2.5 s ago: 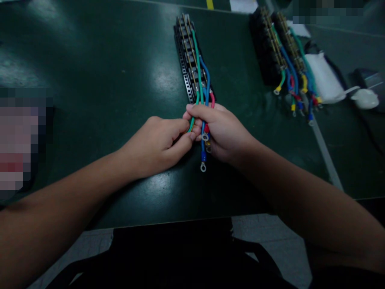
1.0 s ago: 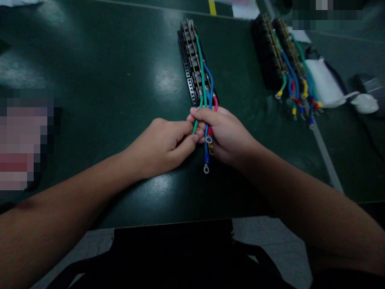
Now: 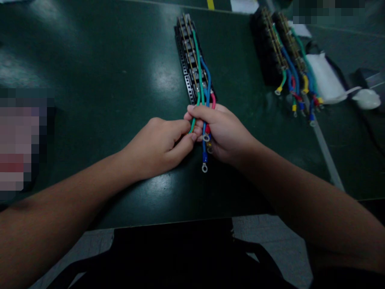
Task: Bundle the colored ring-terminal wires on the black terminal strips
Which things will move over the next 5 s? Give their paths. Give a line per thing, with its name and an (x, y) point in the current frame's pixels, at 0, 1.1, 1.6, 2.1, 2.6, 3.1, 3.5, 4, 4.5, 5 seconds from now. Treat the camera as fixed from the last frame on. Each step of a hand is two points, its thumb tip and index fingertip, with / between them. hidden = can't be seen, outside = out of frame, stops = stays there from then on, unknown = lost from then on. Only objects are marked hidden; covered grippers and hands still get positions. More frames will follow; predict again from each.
left hand: (196, 137)/(183, 148) (197, 137)/(184, 148) (197, 138)/(184, 148) (196, 138)/(182, 148) (197, 137)/(183, 147) (198, 137)/(182, 148) (198, 129)/(191, 146) (203, 124)/(195, 136) (200, 124)/(198, 133) (200, 126)/(195, 135)
right hand: (183, 105)/(190, 113) (184, 105)/(191, 114) (183, 105)/(191, 113) (184, 105)/(191, 113) (184, 106)/(191, 113) (183, 105)/(191, 114) (183, 98)/(194, 113) (182, 84)/(193, 112) (181, 92)/(193, 114) (178, 92)/(191, 116)

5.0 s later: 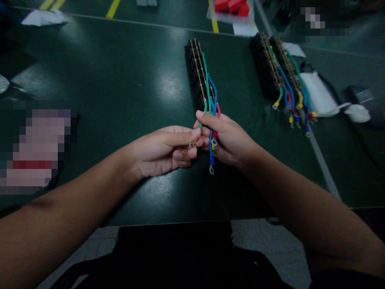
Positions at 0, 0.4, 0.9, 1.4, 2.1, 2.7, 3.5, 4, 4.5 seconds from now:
black terminal strip with colored wires: (203, 91) (202, 89) (202, 89) (203, 89) (202, 87) (203, 87) (201, 83) (198, 80) (198, 82)
left hand: (207, 135)/(202, 143) (205, 128)/(202, 142) (198, 128)/(203, 142) (206, 128)/(198, 143) (205, 128)/(207, 137) (206, 130)/(207, 139) (200, 123)/(200, 134) (203, 118)/(200, 134) (201, 120)/(200, 135)
right hand: (189, 106)/(200, 126) (189, 104)/(201, 126) (189, 105)/(201, 131) (192, 99)/(199, 124) (192, 98)/(197, 122) (192, 106)/(198, 123) (192, 103)/(199, 123) (197, 105)/(197, 118) (194, 107)/(198, 122)

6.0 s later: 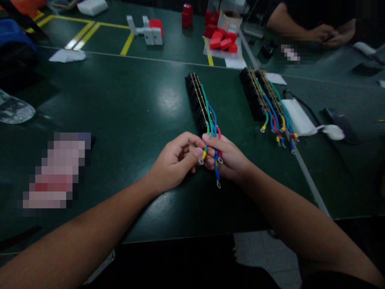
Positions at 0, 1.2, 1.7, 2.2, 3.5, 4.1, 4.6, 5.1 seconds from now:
left hand: (211, 150)/(205, 151) (201, 153)/(205, 154) (201, 146)/(201, 158) (202, 152)/(202, 159) (204, 148)/(198, 160) (208, 148)/(197, 160) (206, 147)/(196, 161) (203, 152)/(192, 161)
right hand: (200, 133)/(208, 148) (193, 140)/(202, 154) (189, 146)/(200, 162) (188, 147)/(199, 160) (189, 146)/(196, 158) (187, 148)/(197, 158) (187, 150)/(196, 159) (194, 139)/(204, 152)

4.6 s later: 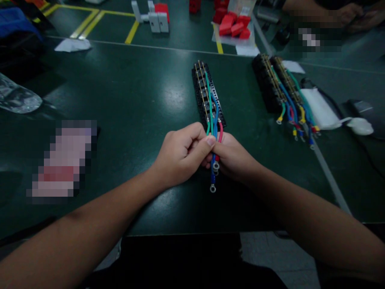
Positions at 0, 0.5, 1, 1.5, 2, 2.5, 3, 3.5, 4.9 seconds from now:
black terminal strip with colored wires: (208, 109) (209, 108) (212, 106) (211, 107) (209, 107) (209, 107) (209, 106) (216, 107) (217, 106)
left hand: (216, 138)/(205, 153) (213, 144)/(199, 154) (214, 149)/(206, 161) (213, 149)/(207, 158) (212, 148)/(205, 159) (204, 140)/(198, 152) (198, 133)/(192, 147) (198, 137)/(197, 141) (218, 177)/(220, 144)
right hand: (195, 141)/(204, 152) (202, 129)/(213, 144) (207, 122)/(222, 143) (208, 120)/(223, 143) (204, 126)/(207, 141) (208, 124)/(210, 136) (209, 125)/(210, 140) (204, 127)/(207, 142) (213, 129)/(215, 136)

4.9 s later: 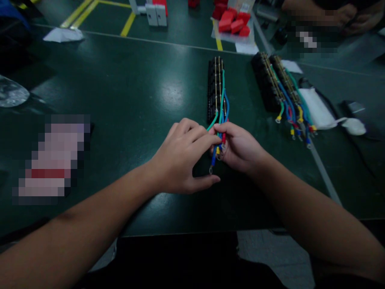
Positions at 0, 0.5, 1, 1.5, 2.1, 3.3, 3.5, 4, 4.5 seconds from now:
left hand: (217, 176)/(219, 142) (220, 163)/(219, 144) (220, 160)/(218, 147) (217, 157)/(218, 144) (221, 161)/(214, 149) (222, 165)/(215, 150) stops
right hand: (212, 127)/(214, 134) (211, 123)/(215, 133) (208, 118)/(213, 133) (208, 119)/(209, 132) (204, 123)/(209, 133) (203, 127)/(210, 135) stops

